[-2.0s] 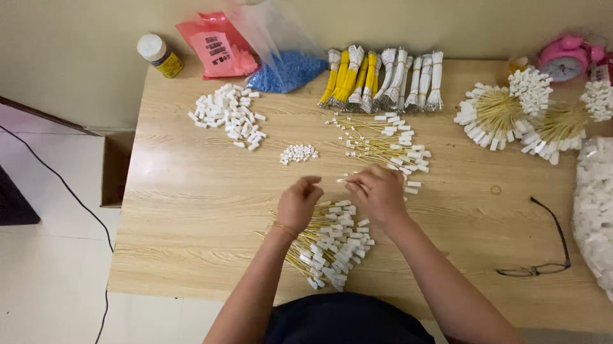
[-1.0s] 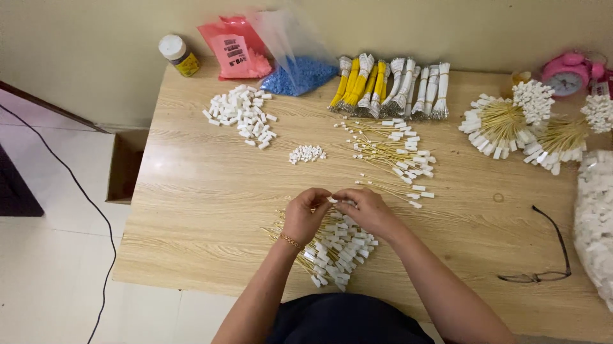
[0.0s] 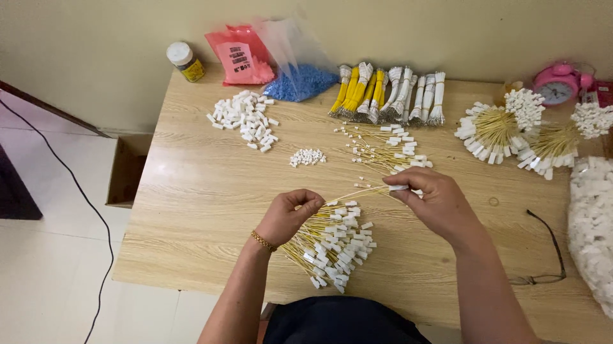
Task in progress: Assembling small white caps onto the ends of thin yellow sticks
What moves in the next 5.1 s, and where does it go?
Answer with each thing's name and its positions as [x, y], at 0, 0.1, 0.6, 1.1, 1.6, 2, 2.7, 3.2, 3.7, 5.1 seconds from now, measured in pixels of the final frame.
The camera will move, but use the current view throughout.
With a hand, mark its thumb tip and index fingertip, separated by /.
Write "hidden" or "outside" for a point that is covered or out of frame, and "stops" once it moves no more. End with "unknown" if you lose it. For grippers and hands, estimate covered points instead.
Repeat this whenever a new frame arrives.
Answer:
yellow stick with white sleeve: [362, 192] [361, 191] [363, 188] [344, 200] [361, 194] [361, 191] [366, 190] stops
small white cap: hidden hidden hidden hidden hidden [291, 165] [326, 173] [335, 187] [339, 188] [340, 188]
left hand: [321, 202]/[322, 202] [323, 201]/[321, 195] [333, 198]/[336, 197] [337, 204]/[339, 204] [298, 168]/[287, 163] [294, 170]/[291, 169] [322, 176]/[323, 167] [331, 188]/[335, 180] stops
right hand: [394, 193]/[386, 180] [392, 192]/[383, 181] [390, 191]/[381, 182] [346, 202]/[342, 201] [348, 199]/[349, 198] [348, 196]/[347, 195] [349, 189]/[352, 190] [354, 188]/[352, 195] [356, 189]/[357, 194] [354, 191]/[356, 191]

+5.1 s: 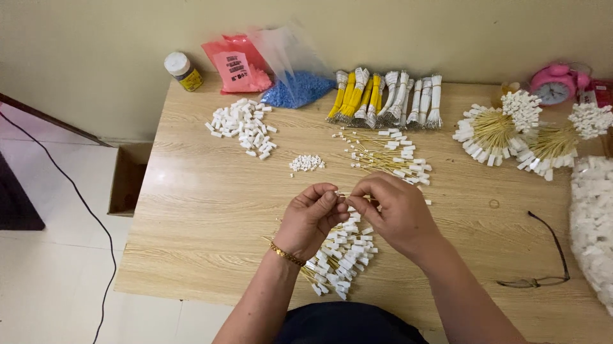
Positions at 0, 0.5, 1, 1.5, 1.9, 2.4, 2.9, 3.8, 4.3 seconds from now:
yellow stick with white sleeve: [364, 198] [358, 196] [360, 196] [360, 197] [361, 194] [385, 195] hidden hidden hidden
yellow stick with white sleeve: hidden hidden hidden hidden hidden hidden [331, 208] [359, 195] [342, 208]
small white cap: [338, 194] [339, 193] [339, 194] [341, 194] [343, 193] [358, 189] hidden hidden hidden
left hand: [331, 193]/[335, 189] [333, 193]/[337, 190] [333, 195]/[336, 191] [335, 195]/[337, 192] [341, 194]/[341, 189] [330, 214]/[327, 209] [333, 212]/[332, 209] [323, 209]/[326, 207] [338, 213]/[337, 212]
right hand: [351, 197]/[353, 198] [351, 195]/[356, 196] [350, 194]/[354, 196] [351, 196]/[357, 197] [348, 195]/[352, 195] [362, 196]/[362, 192] [337, 210]/[332, 206] [401, 175]/[396, 180] [343, 203]/[341, 210]

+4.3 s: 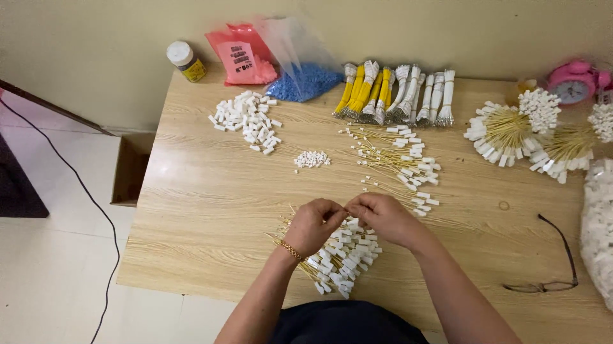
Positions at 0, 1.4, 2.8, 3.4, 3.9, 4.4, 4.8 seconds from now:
yellow stick with white sleeve: [349, 210] [377, 201] [374, 201] [374, 200] [371, 203] [389, 193] hidden
small white cap: hidden [341, 191] [350, 190] [348, 193] [352, 198] [360, 186] hidden
left hand: [344, 215]/[344, 213] [335, 192]/[339, 185] [343, 190]/[349, 184] [342, 193]/[347, 188] [347, 197]/[351, 192] [344, 208]/[342, 202] [343, 210]/[343, 209]
right hand: [350, 205]/[348, 212] [359, 200]/[361, 199] [364, 200]/[364, 198] [366, 196]/[369, 202] [361, 196]/[365, 203] [366, 193]/[368, 190] [352, 213]/[349, 209]

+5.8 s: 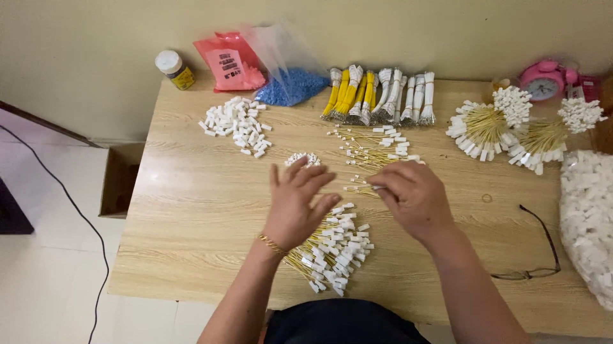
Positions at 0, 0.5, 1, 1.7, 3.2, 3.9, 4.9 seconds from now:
yellow stick with white sleeve: [356, 187] [361, 188] [352, 194] [374, 186] [365, 192] [362, 189] [374, 189]
left hand: [340, 195]/[335, 177] [321, 199]/[322, 199] [329, 194]/[329, 192] [320, 168]/[318, 164] [340, 192]/[342, 183] [333, 188]/[336, 181] [339, 193]/[336, 178]
right hand: [379, 186]/[372, 184] [393, 185]/[388, 179] [345, 200]/[344, 200] [358, 185]/[357, 185] [353, 190]/[354, 191] [352, 186]/[354, 187] [356, 189]/[356, 186]

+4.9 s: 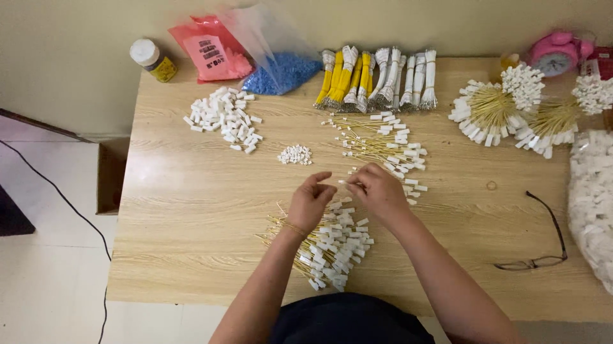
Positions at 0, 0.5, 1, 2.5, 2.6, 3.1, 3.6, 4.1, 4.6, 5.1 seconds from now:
yellow stick with white sleeve: hidden [336, 201] [340, 188] [368, 180] [369, 179] [363, 174] [359, 196] [358, 197] [353, 190] [347, 196]
small white cap: hidden hidden hidden hidden hidden [328, 173] [328, 191] [333, 192] [329, 186] [323, 186]
left hand: [335, 191]/[331, 174] [335, 211]/[333, 205] [338, 191]/[330, 176] [310, 166]/[309, 160] [311, 166]/[309, 162] [328, 177]/[325, 168] [326, 196]/[327, 186] [331, 195]/[330, 186] [325, 190]/[326, 182] [318, 190]/[320, 182]
right hand: [352, 187]/[352, 184] [347, 204]/[347, 198] [353, 188]/[351, 183] [350, 180]/[349, 175] [352, 177]/[350, 172] [345, 174]/[344, 170] [342, 198]/[345, 198] [343, 198]/[345, 202] [337, 191]/[337, 193] [337, 207]/[335, 207]

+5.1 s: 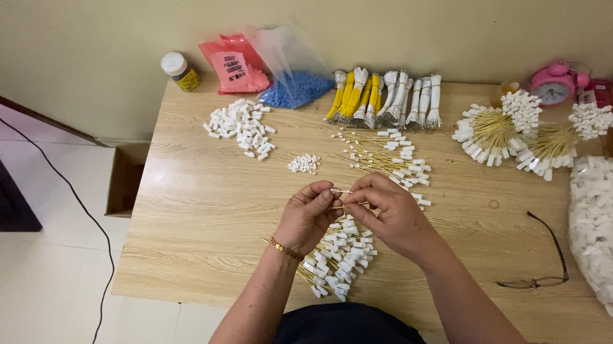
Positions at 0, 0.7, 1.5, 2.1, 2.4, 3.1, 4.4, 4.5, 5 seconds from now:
yellow stick with white sleeve: [356, 198] [363, 195] [364, 196] [366, 197] [363, 195] [406, 204] hidden hidden hidden
yellow stick with white sleeve: hidden hidden hidden hidden hidden [336, 209] [352, 197] [354, 196] [357, 194]
left hand: [329, 193]/[331, 186] [333, 197]/[335, 189] [337, 197]/[338, 190] [339, 198]/[340, 192] [340, 195]/[340, 187] [338, 215]/[339, 209] [340, 202]/[345, 203] [332, 200]/[336, 201] [346, 204]/[350, 201]
right hand: [348, 205]/[346, 205] [355, 191]/[360, 197] [353, 191]/[358, 198] [357, 192]/[361, 199] [350, 191]/[354, 197] [342, 213]/[340, 205] [379, 197]/[370, 188] [384, 194]/[380, 181] [380, 195]/[375, 182]

